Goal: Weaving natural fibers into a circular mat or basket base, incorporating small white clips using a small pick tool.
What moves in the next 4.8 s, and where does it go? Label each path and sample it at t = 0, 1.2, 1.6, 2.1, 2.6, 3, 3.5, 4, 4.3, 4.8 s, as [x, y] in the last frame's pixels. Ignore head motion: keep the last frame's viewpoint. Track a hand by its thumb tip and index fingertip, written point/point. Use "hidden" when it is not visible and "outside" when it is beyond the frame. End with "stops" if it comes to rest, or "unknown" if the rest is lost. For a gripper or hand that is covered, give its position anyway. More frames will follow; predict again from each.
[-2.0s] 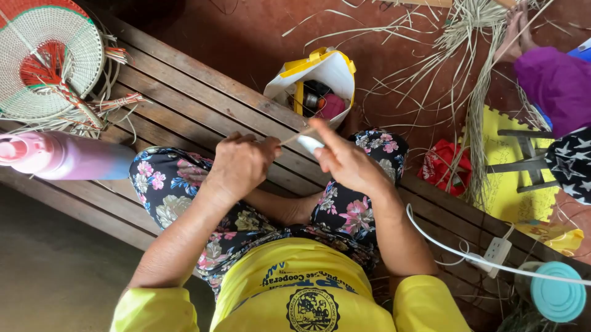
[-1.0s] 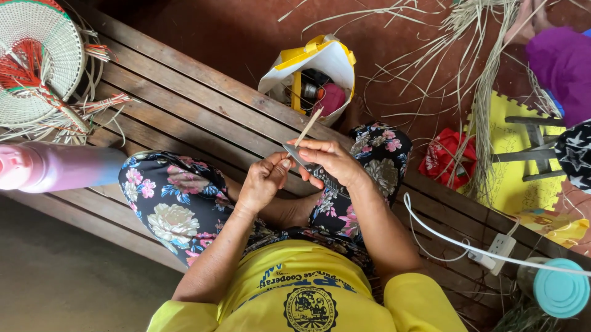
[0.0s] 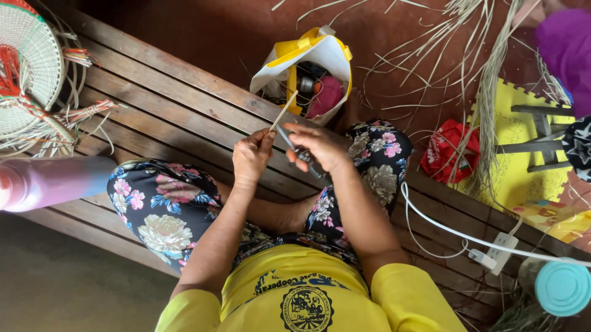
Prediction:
thin bamboo stick: [282, 113] [272, 121] [286, 122] [259, 130] [231, 133] [269, 147] [289, 143] [298, 135] [288, 137] [295, 123]
small knife with dark handle: [299, 151] [319, 133] [296, 151] [332, 125] [296, 180] [308, 165] [300, 179] [312, 160] [332, 124] [303, 155]
left hand: [273, 135]/[274, 133] [262, 144]/[267, 142] [272, 146]/[272, 142] [253, 157]/[258, 155] [267, 140]/[261, 131] [243, 152]/[247, 147] [279, 169]/[284, 173] [287, 160]/[293, 165] [276, 159]/[283, 162] [282, 147]/[284, 143]
right hand: [292, 137]/[286, 124] [311, 111]/[304, 106] [286, 136]/[278, 131] [323, 96]/[317, 97] [287, 163]/[279, 137] [304, 148]/[297, 128] [287, 168]/[273, 151] [302, 145]/[292, 137] [326, 102]/[319, 98] [293, 141]/[286, 131]

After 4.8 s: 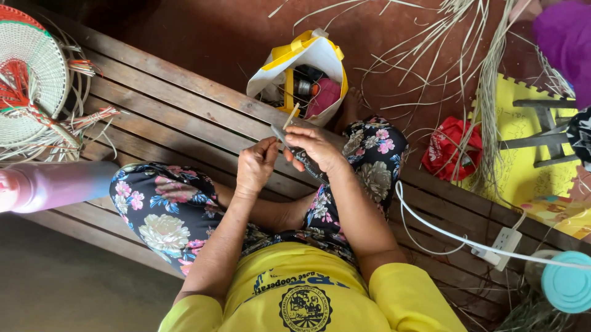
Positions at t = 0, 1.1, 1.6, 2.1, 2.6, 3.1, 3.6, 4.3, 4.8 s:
thin bamboo stick: [288, 121] [274, 118] [295, 126] [290, 138] [275, 139] [294, 125] [293, 133] [282, 128] [288, 137]
small knife with dark handle: [297, 152] [312, 150] [308, 157] [307, 146] [326, 123] [308, 161] [310, 153] [301, 153] [309, 148]
left hand: [276, 145]/[278, 141] [274, 141]/[277, 139] [286, 150]/[290, 149] [283, 153]/[289, 153] [270, 161]/[276, 161] [280, 146]/[286, 143] [284, 153]/[289, 150] [274, 148]/[278, 146] [279, 157]/[284, 154]
right hand: [287, 138]/[280, 129] [305, 132]/[296, 115] [299, 144]/[287, 134] [297, 131]/[290, 128] [316, 98]/[309, 97] [298, 149]/[286, 131] [303, 141]/[290, 128] [293, 145]/[280, 130] [300, 136]/[289, 127]

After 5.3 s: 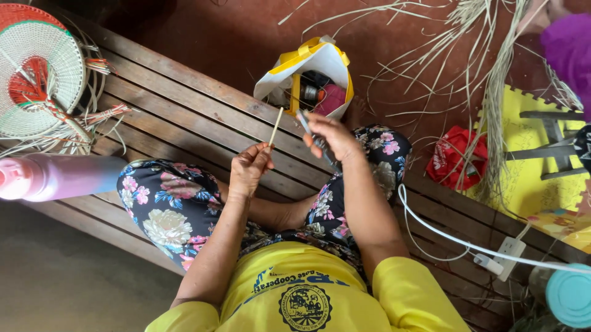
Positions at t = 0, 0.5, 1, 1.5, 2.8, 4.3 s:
thin bamboo stick: [275, 128] [291, 135] [279, 146] [285, 128] [278, 128] [263, 200]
small knife with dark handle: [317, 139] [305, 155] [327, 124] [297, 159] [297, 154] [290, 186]
left hand: [270, 150]/[273, 147] [279, 154]/[282, 151] [268, 165]/[271, 161] [273, 150]/[272, 145] [269, 148]/[266, 147] [266, 174]/[279, 179]
right hand: [310, 124]/[303, 112] [294, 143]/[288, 136] [319, 104]/[313, 98] [283, 144]/[275, 131] [286, 139]/[280, 124] [284, 172]/[272, 152]

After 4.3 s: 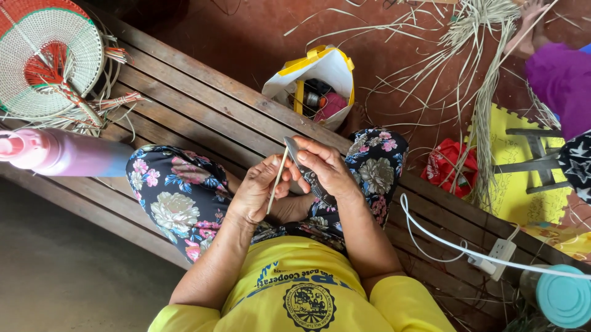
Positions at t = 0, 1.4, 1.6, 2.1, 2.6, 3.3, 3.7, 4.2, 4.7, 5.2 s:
thin bamboo stick: [277, 181] [293, 157] [295, 157] [295, 155] [293, 153] [279, 130] [290, 145] [295, 151] stops
small knife with dark handle: [304, 168] [308, 171] [309, 171] [307, 172] [305, 168] [324, 133] [306, 169] stops
left hand: [281, 156]/[293, 162] [295, 167]/[303, 148] [299, 163]/[303, 149] [293, 159]/[293, 153] [294, 158]/[289, 153] [277, 134]/[278, 126] [288, 148]/[299, 133] [299, 162]/[301, 147] [302, 162]/[305, 160] [297, 163]/[295, 158]
right hand: [298, 154]/[289, 134] [301, 170]/[294, 135] [304, 167]/[298, 136] [305, 163]/[298, 138] [304, 159]/[295, 140] [319, 108]/[322, 88] [299, 161]/[289, 127] [306, 165]/[293, 142] [305, 166]/[294, 139] [306, 164]/[295, 146]

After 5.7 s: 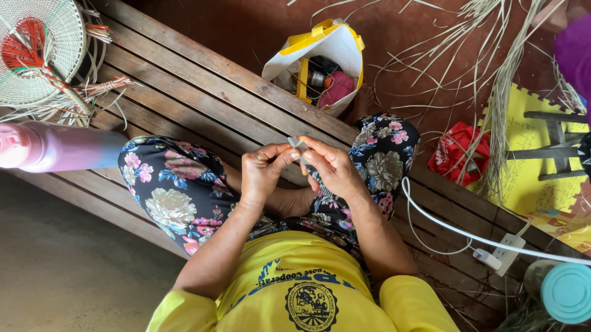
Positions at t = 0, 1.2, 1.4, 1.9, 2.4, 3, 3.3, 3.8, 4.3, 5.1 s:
small knife with dark handle: [308, 166] [307, 173] [309, 175] [309, 173] [310, 171] [312, 176] [313, 173] [328, 157] [326, 151] [316, 178]
left hand: [303, 151]/[297, 147] [295, 171]/[300, 143] [301, 170]/[303, 145] [299, 163]/[302, 150] [296, 159]/[303, 142] [299, 159]/[304, 144] [298, 158]/[303, 147] [293, 149]/[302, 137] [293, 148]/[299, 130] [305, 170]/[309, 149]
right hand: [307, 155]/[298, 137] [306, 167]/[298, 131] [305, 170]/[296, 136] [308, 166]/[300, 140] [310, 161]/[302, 134] [311, 164]/[306, 135] [312, 162]/[304, 138] [333, 141]/[328, 120] [327, 123]/[326, 97] [316, 167]/[307, 141]

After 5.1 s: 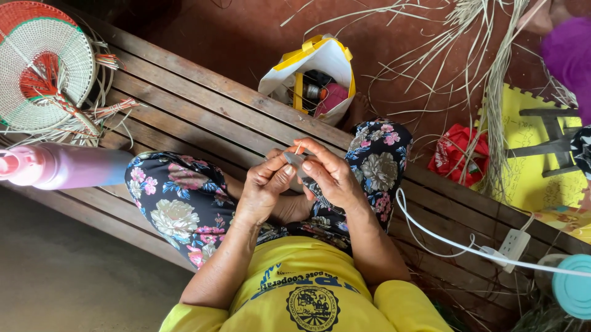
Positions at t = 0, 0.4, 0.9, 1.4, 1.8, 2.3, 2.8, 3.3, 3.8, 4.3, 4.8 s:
thin bamboo stick: [295, 154] [295, 154] [292, 155] [293, 153] [283, 145] [282, 151] [287, 157] [285, 161] [277, 154] [286, 153] [287, 160]
small knife with dark handle: [307, 176] [308, 175] [306, 177] [308, 169] [329, 134] [301, 172] [302, 176] [302, 173] [321, 162] [300, 176] [299, 177]
left hand: [297, 168]/[299, 149] [294, 165]/[294, 148] [295, 159]/[294, 145] [301, 156]/[300, 144] [283, 146]/[289, 141] [280, 156]/[283, 143] [291, 171]/[293, 156] [289, 166]/[290, 156] [280, 156]/[282, 151] [284, 164]/[287, 146] [287, 168]/[289, 152]
right hand: [307, 165]/[297, 141] [308, 160]/[298, 141] [305, 157]/[295, 140] [307, 155]/[298, 138] [334, 104]/[336, 81] [303, 162]/[293, 136] [299, 166]/[286, 147] [301, 164]/[290, 152] [317, 143]/[308, 125] [304, 170]/[297, 138] [299, 168]/[289, 146]

